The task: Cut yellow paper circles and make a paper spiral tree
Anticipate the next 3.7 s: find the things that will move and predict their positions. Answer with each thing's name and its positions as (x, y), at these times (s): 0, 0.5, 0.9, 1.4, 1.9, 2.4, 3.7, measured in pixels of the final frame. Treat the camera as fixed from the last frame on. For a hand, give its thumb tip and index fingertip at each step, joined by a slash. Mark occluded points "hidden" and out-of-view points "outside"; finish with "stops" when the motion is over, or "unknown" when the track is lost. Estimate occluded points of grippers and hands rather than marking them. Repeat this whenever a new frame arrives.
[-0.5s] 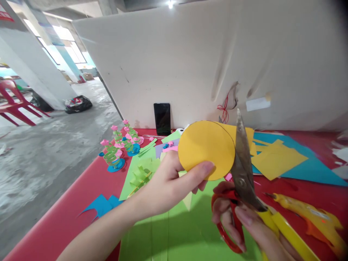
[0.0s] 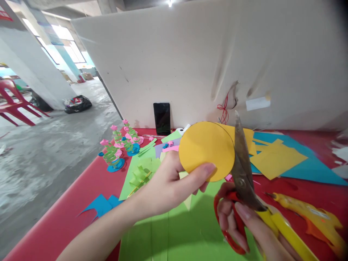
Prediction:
yellow paper circles: (207, 152) (207, 151) (207, 150) (209, 144) (209, 149) stops
left hand: (215, 166)/(204, 192) (213, 165)/(201, 191) (212, 165)/(199, 189) (205, 155)/(190, 186) (206, 163)/(188, 189) (209, 162)/(192, 190) (210, 163)/(197, 192)
right hand: (219, 203)/(239, 232) (227, 203)/(236, 225) (225, 201)/(229, 216) unknown

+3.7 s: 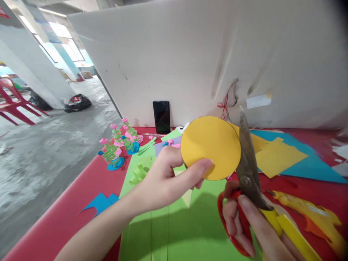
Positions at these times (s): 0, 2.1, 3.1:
left hand: (210, 161)/(197, 190) (203, 157)/(195, 180) (200, 155)/(188, 184)
right hand: (227, 193)/(240, 226) (229, 193)/(227, 202) unknown

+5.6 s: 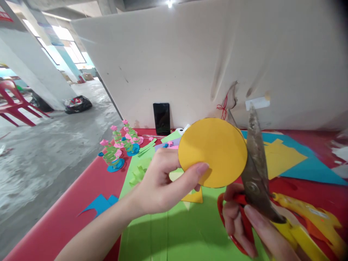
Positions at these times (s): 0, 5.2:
yellow paper circles: (213, 152) (251, 188)
left hand: (204, 166)/(197, 189) (233, 189)/(225, 215)

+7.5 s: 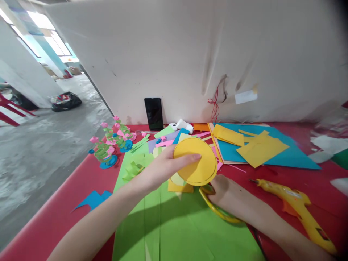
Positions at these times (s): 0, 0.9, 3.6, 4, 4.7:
yellow paper circles: (195, 161) (216, 188) (223, 191) (227, 189) (214, 199)
left hand: (203, 155)/(203, 154) (221, 184)/(226, 189) (212, 177)/(214, 174) (214, 187)/(208, 212) (217, 194)/(200, 206)

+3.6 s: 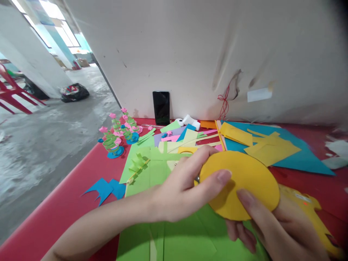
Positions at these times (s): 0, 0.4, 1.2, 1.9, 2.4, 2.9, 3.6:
yellow paper circles: (239, 185) (242, 184) (226, 194) (226, 194) (227, 196) (227, 196) (222, 179)
left hand: (230, 170)/(231, 167) (230, 180)/(222, 204) (231, 188)/(211, 198) (238, 200)/(214, 210) (240, 199)/(219, 210) (236, 190)/(220, 206) (225, 166)/(230, 188)
right hand: (229, 187)/(239, 237) (233, 186)/(241, 217) (223, 194)/(213, 193) (232, 194)/(231, 211) (228, 195)/(215, 190) (223, 195)/(218, 197) (233, 184)/(243, 216)

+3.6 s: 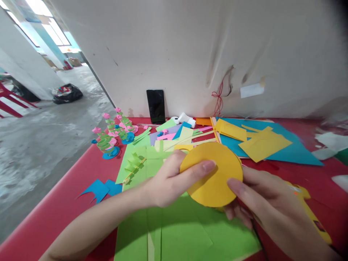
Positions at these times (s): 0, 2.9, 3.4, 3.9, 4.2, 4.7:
yellow paper circles: (212, 174) (220, 204) (216, 178) (221, 183) (225, 186) (218, 181)
left hand: (214, 160)/(219, 182) (228, 197)/(229, 196) (213, 171)/(222, 162) (214, 177)/(229, 167) (215, 175)/(228, 169) (221, 174)/(232, 167)

